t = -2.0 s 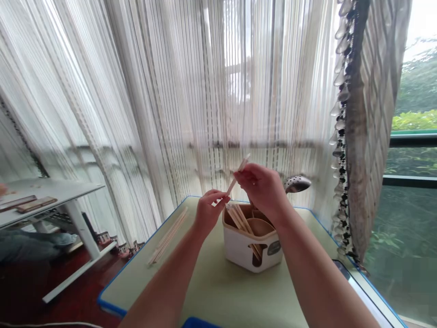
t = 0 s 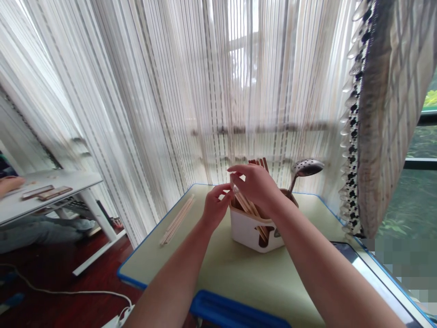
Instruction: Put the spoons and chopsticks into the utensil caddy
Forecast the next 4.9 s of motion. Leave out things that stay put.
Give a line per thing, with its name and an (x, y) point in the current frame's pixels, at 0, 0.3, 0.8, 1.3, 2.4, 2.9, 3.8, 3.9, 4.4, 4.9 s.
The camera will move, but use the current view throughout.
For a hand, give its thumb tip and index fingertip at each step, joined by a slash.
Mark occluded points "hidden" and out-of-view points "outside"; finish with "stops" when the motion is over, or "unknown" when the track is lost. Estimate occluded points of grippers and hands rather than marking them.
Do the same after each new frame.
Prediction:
wrapped pale wooden chopsticks: (244, 204) (242, 204) (236, 200) (236, 199) (238, 203) (234, 197) stops
left hand: (233, 191)/(233, 186) (234, 192)/(234, 189) (231, 189)/(231, 187) (232, 189)/(232, 187) (232, 196)/(234, 198) (230, 188)/(229, 188) (178, 205)/(177, 203) (177, 208)/(176, 206) (187, 213)/(188, 213) (184, 211)/(188, 211)
right hand: (235, 175)/(227, 171) (232, 178)/(229, 174) (234, 175)/(232, 178) (233, 176)/(232, 179) (237, 172)/(235, 175) (235, 172)/(235, 174) (199, 214)/(191, 208) (201, 221)/(195, 214) (204, 226)/(201, 215) (205, 222)/(203, 212)

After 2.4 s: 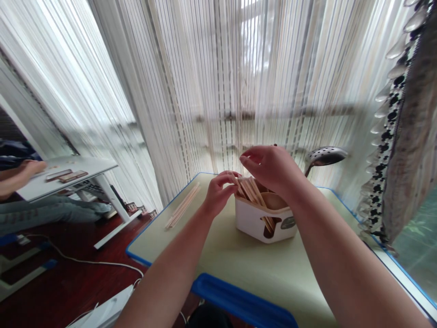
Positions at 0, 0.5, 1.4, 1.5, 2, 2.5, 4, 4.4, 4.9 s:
wrapped pale wooden chopsticks: (243, 192) (239, 186) stops
wrapped pale wooden chopsticks: hidden hidden hidden hidden hidden (184, 204) (215, 178) (231, 174) (254, 158)
left hand: (238, 185)/(239, 186) (235, 176)/(235, 177) (182, 192)/(181, 190) (181, 194)/(181, 192) (191, 201)/(193, 200) (188, 198)/(193, 198) (204, 195)/(206, 191) (215, 198)/(217, 195) (237, 180)/(242, 174)
right hand: (244, 158)/(242, 161) (242, 158)/(241, 161) (202, 201)/(194, 194) (205, 209)/(199, 202) (208, 214)/(205, 202) (209, 209)/(207, 200) (226, 160)/(226, 157) (240, 153)/(238, 155) (272, 135)/(267, 139)

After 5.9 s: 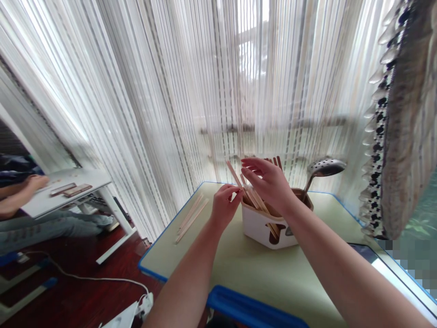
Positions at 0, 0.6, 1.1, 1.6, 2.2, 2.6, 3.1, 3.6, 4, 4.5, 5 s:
wrapped pale wooden chopsticks: (240, 184) (244, 186) (246, 192) (249, 197) (249, 197) (247, 199) (245, 194) (245, 194) (248, 198) (246, 191) (246, 191)
left hand: (241, 192)/(244, 192) (242, 194)/(246, 193) (243, 196)/(240, 182) (245, 198)/(243, 188) (245, 197)/(242, 188) (243, 193)/(242, 189) (242, 192)/(241, 193) (239, 191)/(238, 190) (239, 192)/(240, 185) (239, 192)/(240, 186) (181, 195)/(178, 189)
right hand: (244, 170)/(241, 162) (241, 174)/(238, 169) (243, 173)/(239, 171) (244, 177)/(241, 175) (244, 178)/(238, 176) (241, 179)/(238, 177) (241, 174)/(236, 174) (253, 175)/(245, 173) (247, 170)/(237, 183) (248, 174)/(242, 176) (200, 221)/(195, 212)

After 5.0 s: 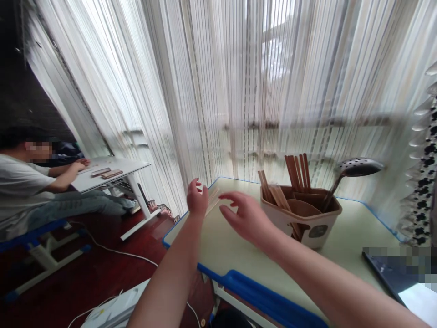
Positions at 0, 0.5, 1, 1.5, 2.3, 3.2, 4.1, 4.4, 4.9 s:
wrapped pale wooden chopsticks: hidden hidden (212, 204) (218, 191) (241, 188) (291, 163) (275, 172) (273, 190) (266, 189)
left hand: (203, 184)/(200, 178) (214, 198)/(214, 195) (215, 199)/(215, 203) (218, 192)/(219, 191) (234, 200)/(234, 194) (272, 180)/(273, 175) (269, 192)/(270, 192) (264, 188)/(264, 184) (260, 183)/(258, 181)
right hand: (224, 205)/(218, 197) (225, 222)/(224, 216) (229, 210)/(228, 206) (231, 196)/(234, 188) (253, 170)/(249, 168) (338, 136)/(334, 125) (291, 156)/(283, 143) (270, 168)/(263, 162) (263, 173)/(256, 166)

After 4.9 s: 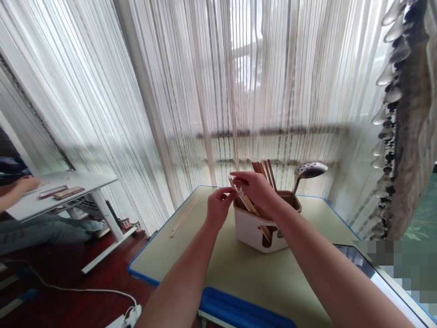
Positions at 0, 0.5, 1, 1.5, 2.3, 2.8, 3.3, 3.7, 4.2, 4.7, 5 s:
wrapped pale wooden chopsticks: hidden hidden hidden hidden hidden hidden (192, 215) (192, 212) (199, 199) (211, 200) (217, 199)
left hand: (235, 193)/(234, 190) (236, 193)/(235, 192) (239, 193)/(236, 193) (237, 194)/(236, 193) (185, 208)/(185, 202) (191, 217)/(193, 214) (189, 217)/(192, 217) (192, 215)/(192, 213) (195, 210)/(195, 204) (205, 215)/(206, 208) (210, 215)/(212, 211)
right hand: (237, 182)/(230, 175) (247, 175)/(237, 170) (245, 179)/(237, 174) (246, 175)/(238, 172) (204, 214)/(199, 208) (207, 222)/(206, 219) (209, 222)/(208, 219) (207, 222)/(205, 220) (210, 196)/(213, 181) (219, 191)/(215, 189) (227, 185)/(222, 185)

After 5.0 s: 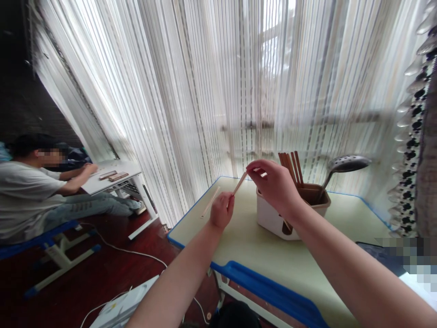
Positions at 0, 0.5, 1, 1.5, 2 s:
wrapped pale wooden chopsticks: (239, 185) (259, 168) (271, 167) (269, 183) (266, 184)
left hand: (232, 199)/(234, 195) (248, 186)/(250, 179) (267, 183)/(270, 177) (261, 185)/(263, 182) (257, 181)/(256, 181)
right hand: (251, 170)/(246, 170) (284, 151)/(277, 144) (293, 147)/(281, 143) (271, 162)/(266, 158) (271, 158)/(266, 153)

